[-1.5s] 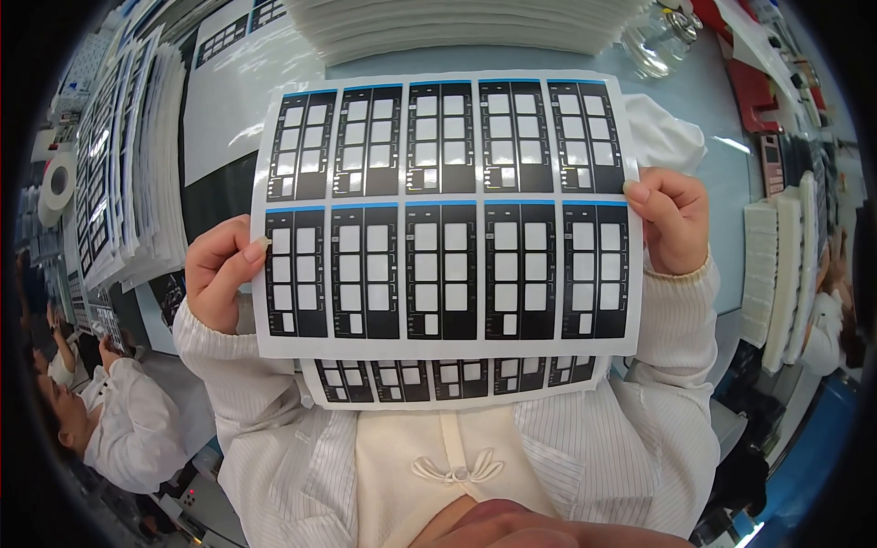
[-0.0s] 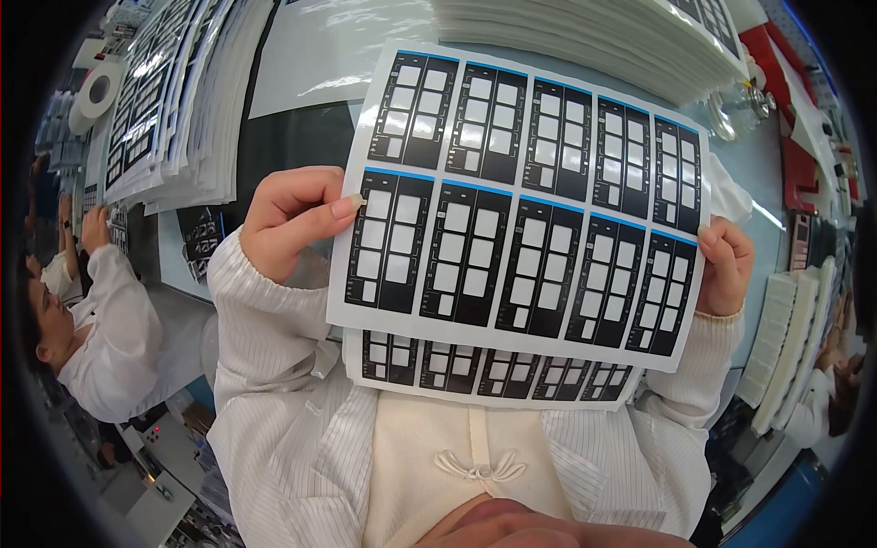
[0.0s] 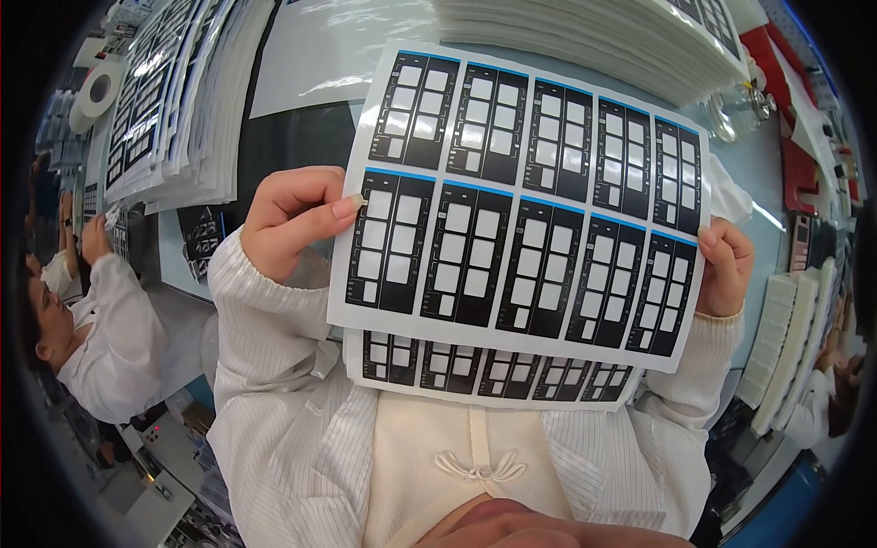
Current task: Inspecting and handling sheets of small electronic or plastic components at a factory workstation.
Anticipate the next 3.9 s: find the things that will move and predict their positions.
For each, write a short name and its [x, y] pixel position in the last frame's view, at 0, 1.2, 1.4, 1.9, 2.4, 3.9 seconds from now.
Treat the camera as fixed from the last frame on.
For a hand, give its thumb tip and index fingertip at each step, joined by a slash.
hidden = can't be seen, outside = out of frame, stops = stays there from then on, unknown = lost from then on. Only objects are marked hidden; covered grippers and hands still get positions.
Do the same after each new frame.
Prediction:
white sheet of black panel overlays: [518, 193] [516, 191] [514, 196] [518, 195] [513, 192] [570, 172]
left hand: [350, 207]/[332, 231] [337, 200]/[322, 232] [336, 200]/[326, 230] [340, 202]/[329, 230] [337, 202]/[321, 230] [306, 178]/[291, 197]
right hand: [707, 232]/[703, 253] [706, 234]/[702, 257] [705, 231]/[702, 254] [705, 230]/[701, 249] [702, 232]/[701, 255] [726, 226]/[720, 253]

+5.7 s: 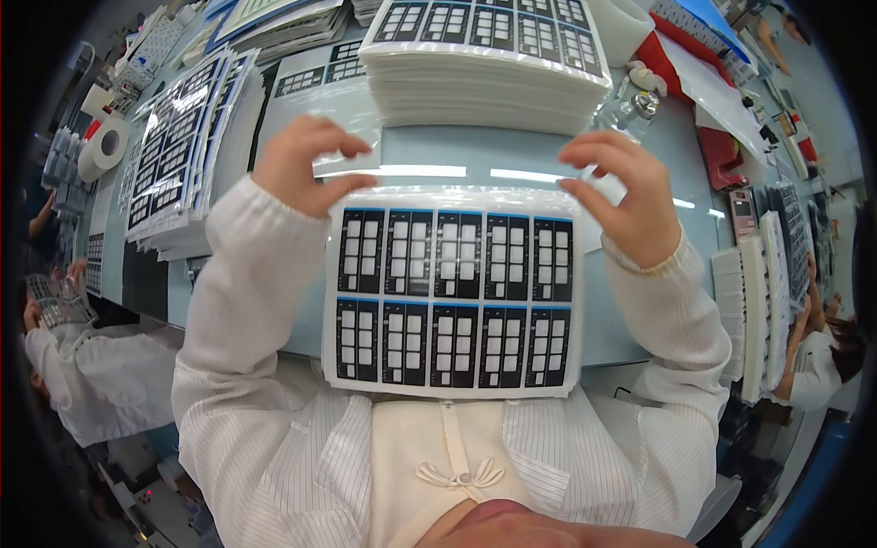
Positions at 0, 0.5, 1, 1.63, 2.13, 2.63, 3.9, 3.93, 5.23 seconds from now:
white sheet of black panel overlays: [456, 301] [456, 301] [456, 301] [456, 301] [456, 301] [440, 294] [441, 297] [443, 298] [371, 304]
clear protective plastic film: hidden hidden hidden hidden hidden [407, 289] [537, 354] [546, 358] [247, 317]
left hand: [365, 185]/[361, 147] [357, 261]/[349, 196] [363, 257]/[350, 200] [366, 257]/[350, 200] [360, 255]/[348, 210] [351, 186]/[345, 201] [333, 191]/[330, 216] [336, 191]/[332, 218] [228, 317]/[235, 273]
right hand: [575, 184]/[577, 156] [384, 214]/[366, 198] [373, 210]/[357, 182] [370, 213]/[362, 187] [370, 218]/[354, 204] [363, 208]/[362, 209] [638, 388]/[641, 398] [643, 387]/[647, 397] [290, 319]/[160, 336]

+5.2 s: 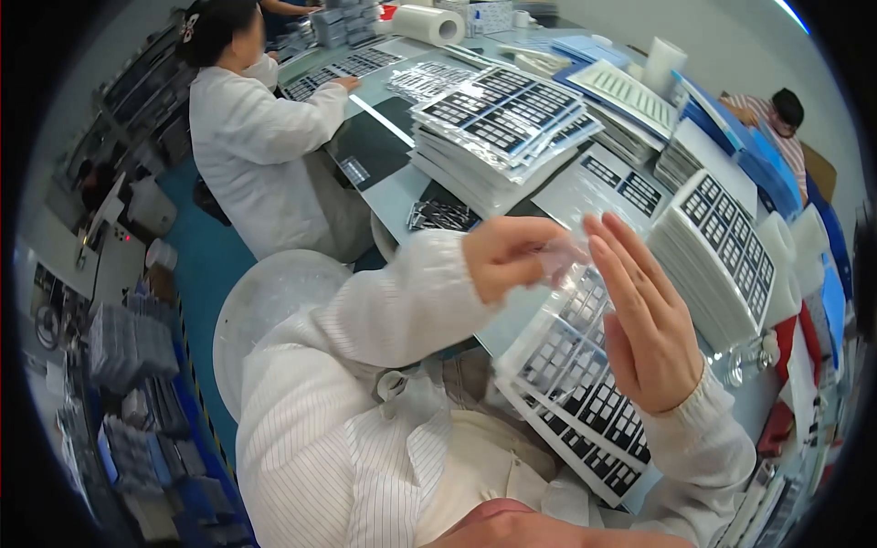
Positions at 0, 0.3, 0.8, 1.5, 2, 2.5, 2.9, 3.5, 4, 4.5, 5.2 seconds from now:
white sheet of black panel overlays: [592, 349] [592, 349] [601, 360] [604, 374] [604, 389] [606, 389] [610, 386] [598, 399] [606, 396] [607, 392] [596, 398]
clear protective plastic film: [562, 281] [352, 289] [295, 331] hidden hidden hidden hidden hidden hidden hidden hidden
left hand: [559, 268]/[580, 253] [296, 248]/[309, 227] [272, 319]/[254, 311] [477, 221]/[481, 214] [600, 271]/[597, 269] [589, 268]/[584, 265] [591, 254]/[586, 256] [596, 274]/[590, 271] [591, 270]/[583, 271] [596, 265]/[582, 265] [567, 297]/[551, 289]
right hand: [631, 313]/[599, 239] [670, 323]/[671, 274] [669, 354]/[671, 327] [680, 376]/[689, 347] [695, 389]/[695, 381] [701, 387]/[704, 381] [713, 376]/[710, 372] [693, 404]/[693, 400] [701, 393]/[700, 392] [704, 399]/[702, 393] [685, 425]/[678, 440]

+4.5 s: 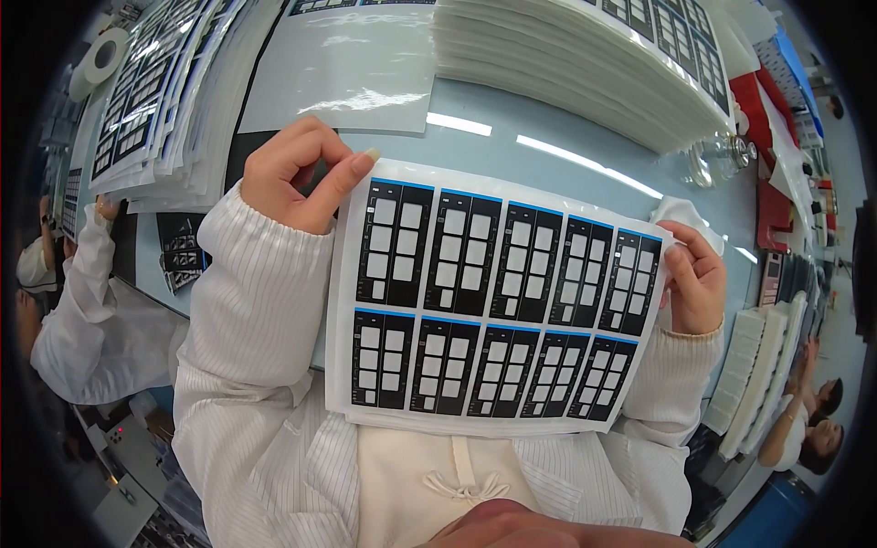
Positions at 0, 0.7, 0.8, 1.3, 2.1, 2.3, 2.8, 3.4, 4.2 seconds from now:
white sheet of black panel overlays: [510, 322] [511, 321] [513, 323] [529, 334] [533, 338] [529, 336] [523, 338] [517, 336] [513, 324]
left hand: [364, 160]/[347, 172] [350, 252]/[323, 255] [345, 254]/[319, 256] [329, 267]/[312, 264] [325, 271]/[315, 265] [317, 270]/[313, 266] [308, 260]/[308, 262] [303, 257]/[303, 260] [336, 244]/[313, 249]
right hand: [674, 247]/[666, 230] [657, 301]/[655, 319] [661, 306]/[658, 324] [675, 322]/[665, 320] [675, 323]/[667, 321] [674, 325]/[666, 322] [663, 329]/[662, 327] [659, 332]/[655, 332] [664, 248]/[653, 246]

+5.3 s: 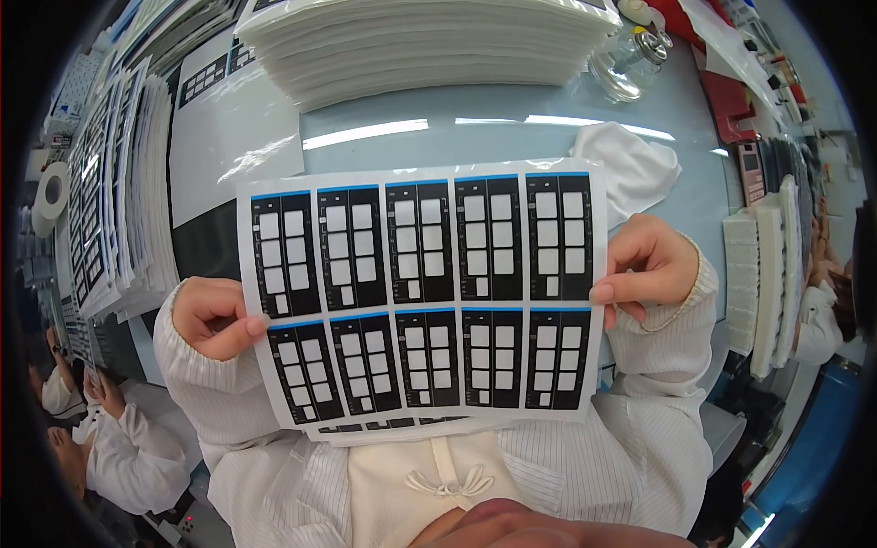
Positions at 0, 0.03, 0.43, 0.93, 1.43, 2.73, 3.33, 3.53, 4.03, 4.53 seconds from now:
white sheet of black panel overlays: [423, 306] [419, 308] [436, 303] [432, 306] [426, 312] [441, 314] [436, 312] stops
left hand: [264, 330]/[253, 336] [259, 327]/[246, 337] [257, 317]/[243, 334] [257, 325]/[245, 338] [258, 327]/[251, 338] [264, 336]/[255, 345] [263, 339]/[255, 347] [265, 337]/[253, 346] [274, 341]/[264, 348] [274, 351]/[262, 349]
right hand: [599, 297]/[601, 306] [601, 295]/[604, 306] [614, 282]/[617, 295] [615, 286]/[616, 300] [617, 284]/[620, 297] [628, 278]/[632, 289] [625, 275]/[630, 287] [627, 269]/[632, 283] [635, 262]/[632, 276] [634, 258]/[633, 273]

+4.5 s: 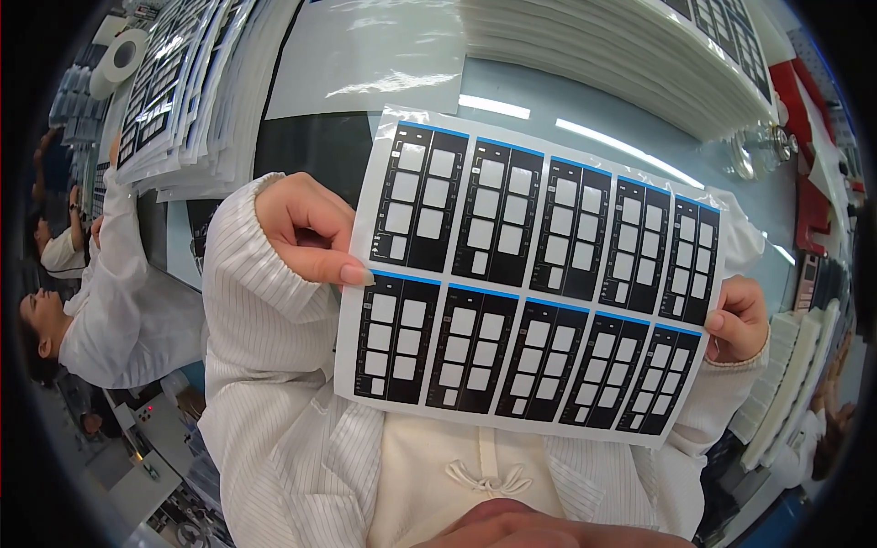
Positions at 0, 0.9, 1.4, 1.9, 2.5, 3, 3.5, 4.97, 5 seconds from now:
white sheet of black panel overlays: [552, 299] [539, 303] [533, 312] [533, 314] [538, 296] [536, 291] [535, 294] [544, 310] [544, 310]
single black panel overlay with blue stripe: [570, 229] [570, 229] [570, 229] [570, 229] [573, 238] [573, 242] [496, 180] [218, 256] [218, 256]
left hand: [355, 285]/[337, 278] [397, 269]/[370, 229] [499, 319]/[473, 278] [487, 326]/[465, 288] [514, 276]/[557, 197] [523, 276]/[556, 192] [441, 262]/[398, 103] [349, 290]/[328, 300] [347, 292]/[326, 301]
right hand: [714, 316]/[706, 329] [694, 328]/[696, 343] [693, 327]/[696, 344] [697, 326]/[697, 342] [691, 315]/[692, 330] [689, 312]/[696, 328] [689, 308]/[692, 325] [690, 324]/[689, 333] [689, 323]/[689, 334]

